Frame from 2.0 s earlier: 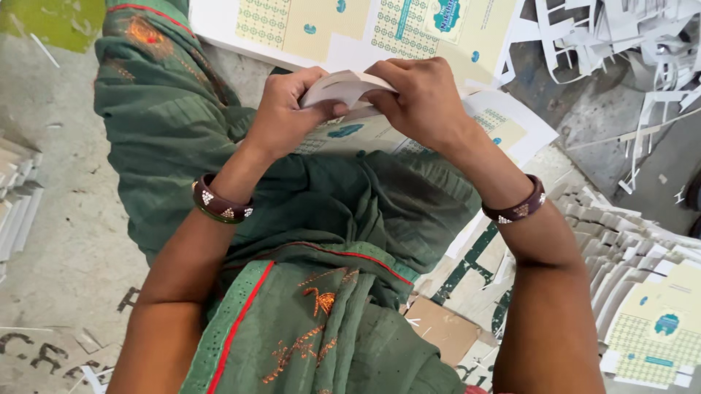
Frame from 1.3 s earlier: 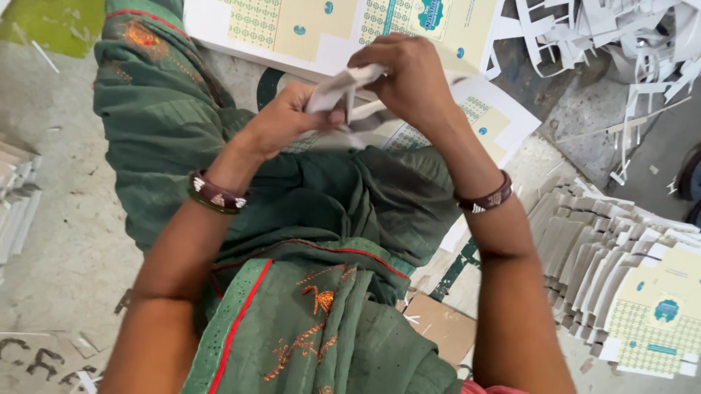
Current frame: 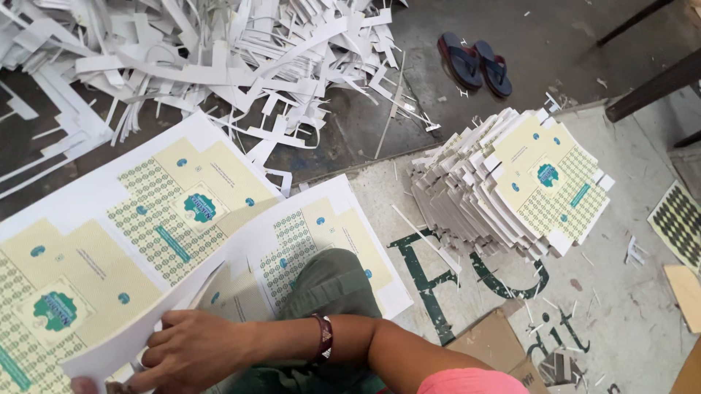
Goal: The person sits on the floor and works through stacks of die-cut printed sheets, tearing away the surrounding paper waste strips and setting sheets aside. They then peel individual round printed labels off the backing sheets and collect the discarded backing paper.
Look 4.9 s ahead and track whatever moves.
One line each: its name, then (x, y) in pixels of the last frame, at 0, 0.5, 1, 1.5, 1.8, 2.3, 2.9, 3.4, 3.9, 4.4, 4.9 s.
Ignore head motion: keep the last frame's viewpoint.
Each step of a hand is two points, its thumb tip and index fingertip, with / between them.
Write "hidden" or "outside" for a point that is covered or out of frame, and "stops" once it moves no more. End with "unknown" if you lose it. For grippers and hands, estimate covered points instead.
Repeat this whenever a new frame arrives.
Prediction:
stack of printed carton blanks: (228, 309) (214, 306) (189, 354) (180, 295) (184, 288) (196, 306) (188, 299) (192, 310) (172, 329) (158, 341) (159, 344)
bunch of white paper waste borders: (175, 306) (163, 301) (153, 274) (192, 195) (189, 189) (197, 203) (173, 203) (157, 207) (149, 222) (144, 248) (168, 245)
left hand: (93, 349)/(92, 334) (96, 345)/(107, 336) (58, 344)/(82, 341) (67, 324)/(56, 346) (69, 379)/(59, 385) (167, 283)/(163, 255) (156, 282)/(146, 277) (163, 325)/(158, 317) (106, 336)/(97, 322) (159, 301)/(106, 281) (180, 294)/(148, 273)
right hand: outside/(138, 384) outside/(131, 386) (130, 387)/(128, 365) (137, 271)/(140, 237) (160, 262)/(163, 230) (170, 291)/(178, 267) (223, 202)/(235, 210) (201, 198)/(213, 202) (200, 216)/(223, 219) (217, 232)/(250, 231) (213, 240)/(247, 237)

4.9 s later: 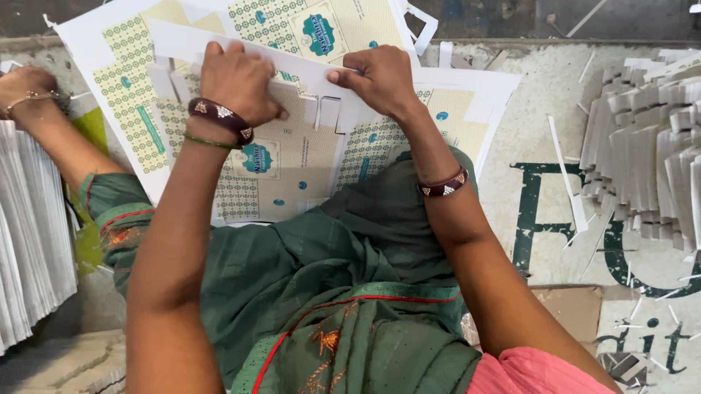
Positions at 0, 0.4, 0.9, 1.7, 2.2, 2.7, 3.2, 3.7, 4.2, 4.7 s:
stack of printed carton blanks: (259, 156) (263, 167) (256, 179) (263, 134) (309, 100) (296, 105) (297, 101) (290, 93) (287, 86) (301, 69)
bunch of white paper waste borders: (279, 63) (289, 67) (307, 57) (410, 86) stops
left hand: (284, 119)/(260, 85) (318, 126)/(294, 107) (280, 167)/(262, 155) (341, 216)/(339, 211) (296, 164)/(295, 143) (297, 180)/(305, 148) (331, 176)/(315, 155) (315, 177)/(304, 156) (317, 170)/(304, 146) (317, 195)/(319, 164)
right hand: (327, 73)/(361, 84) (314, 54)/(351, 75) (352, 19)/(352, 21) (296, 145)/(300, 127) (329, 96)/(320, 92) (309, 139)/(305, 130) (315, 138)/(311, 123) (305, 133)/(298, 125) (302, 116)/(301, 113) (357, 50)/(354, 56)

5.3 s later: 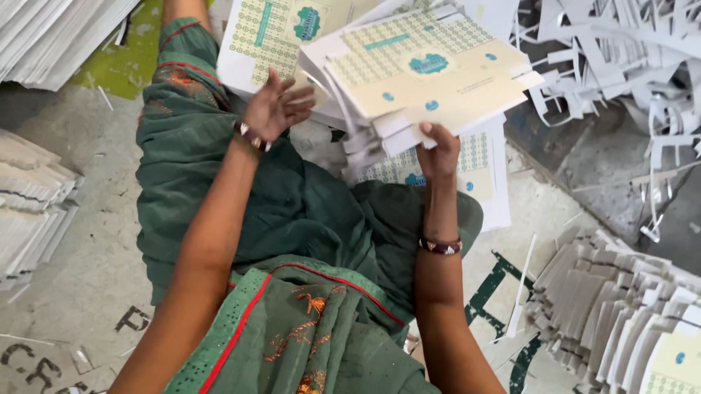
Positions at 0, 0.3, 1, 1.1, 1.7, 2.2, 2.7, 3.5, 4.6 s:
stack of printed carton blanks: (427, 66) (419, 68) (422, 124) (414, 161) (401, 170) (376, 175) (361, 186) (352, 190) (363, 217)
bunch of white paper waste borders: hidden hidden (468, 28) (493, 72) (502, 93) (449, 85) (445, 103) (471, 132) (448, 158)
left hand: (274, 64)/(302, 76) (315, 30)/(343, 37) (358, 89)/(360, 79) (357, 122)/(362, 112) (348, 137)/(350, 130) (358, 143)/(363, 115) (372, 148)/(362, 132) (369, 148)/(366, 147) (375, 189)/(357, 194)
right hand: (427, 127)/(422, 126) (411, 136)/(405, 134) (468, 144)/(504, 132) (448, 134)/(494, 108) (458, 162)/(517, 138) (374, 144)/(404, 142) (380, 148)/(402, 154) (358, 184)/(374, 178) (366, 218)/(374, 200)

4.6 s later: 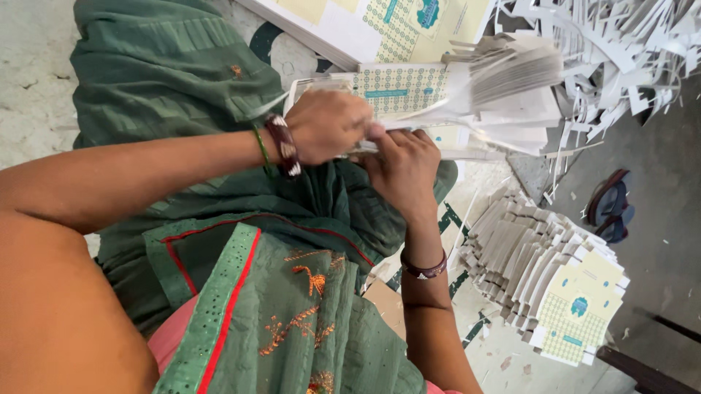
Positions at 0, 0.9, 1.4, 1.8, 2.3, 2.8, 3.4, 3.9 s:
stack of printed carton blanks: (367, 151) (390, 98) (383, 119) (406, 121) (276, 98) (540, 198) (556, 305) (587, 304)
bunch of white paper waste borders: (471, 101) (372, 8) (407, 36) (407, 36) (407, 36) (407, 36) (407, 36) (430, 41)
left hand: (380, 125)/(355, 130) outside unknown
right hand: (364, 153)/(374, 137) (419, 101)/(433, 83) (384, 129)/(403, 122) (360, 125)/(381, 106) (315, 132)/(328, 108) (508, 268)/(520, 273) (564, 325)/(553, 341) (583, 245)/(571, 248)

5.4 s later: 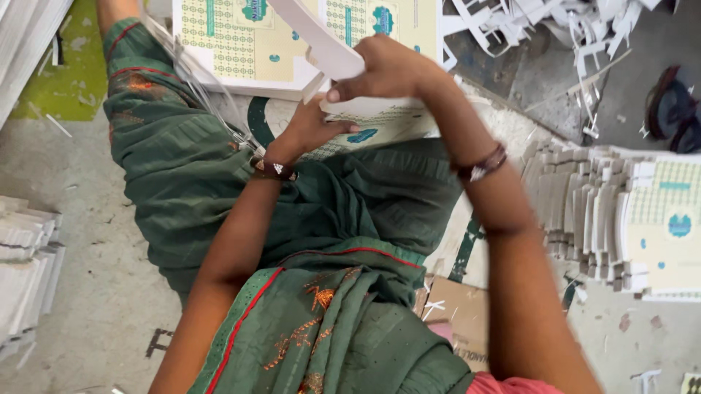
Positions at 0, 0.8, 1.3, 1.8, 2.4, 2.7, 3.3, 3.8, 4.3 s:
stack of printed carton blanks: (367, 129) (347, 134) (350, 127) (334, 131) (331, 127) (330, 131) (313, 144) (284, 130) (249, 106)
bunch of white paper waste borders: (323, 46) (399, 87) (499, 58) (451, 52) (402, 47) (373, 89) (351, 123) (499, 87) (441, 91)
left hand: (357, 128)/(350, 101) (336, 138)/(332, 120) (319, 124)/(310, 115) (294, 124)/(292, 114) (287, 116)/(273, 82) (353, 128)/(337, 97) (338, 140)/(333, 138) (219, 109)/(206, 100) (162, 99)/(149, 92)
right hand: (333, 99)/(346, 83) (363, 102)/(343, 69) (427, 76)/(421, 37) unknown

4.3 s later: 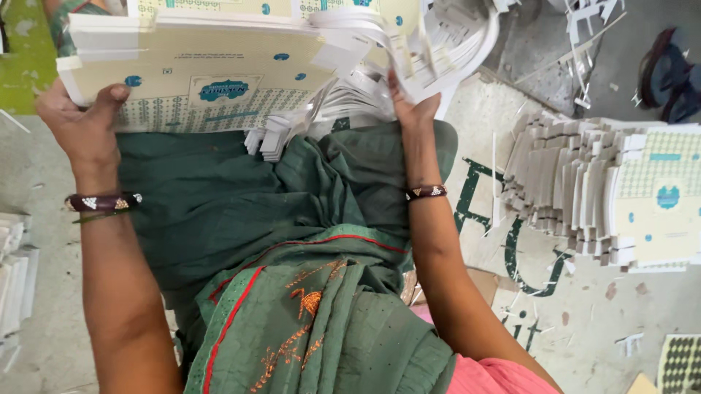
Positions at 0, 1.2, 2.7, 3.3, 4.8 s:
stack of printed carton blanks: (222, 88) (286, 94) (262, 114) (263, 112) (244, 115)
bunch of white paper waste borders: (422, 66) (451, 89) (468, 128) (466, 133) (392, 77)
left hand: (123, 83)/(108, 75) (216, 99)/(196, 75) (326, 117)/(324, 118) (335, 119)/(334, 105) (330, 134)/(305, 117)
right hand: (441, 66)/(424, 47) (393, 70)/(392, 55) (355, 133)/(360, 123) (347, 109)/(337, 104) (388, 87)/(366, 77)

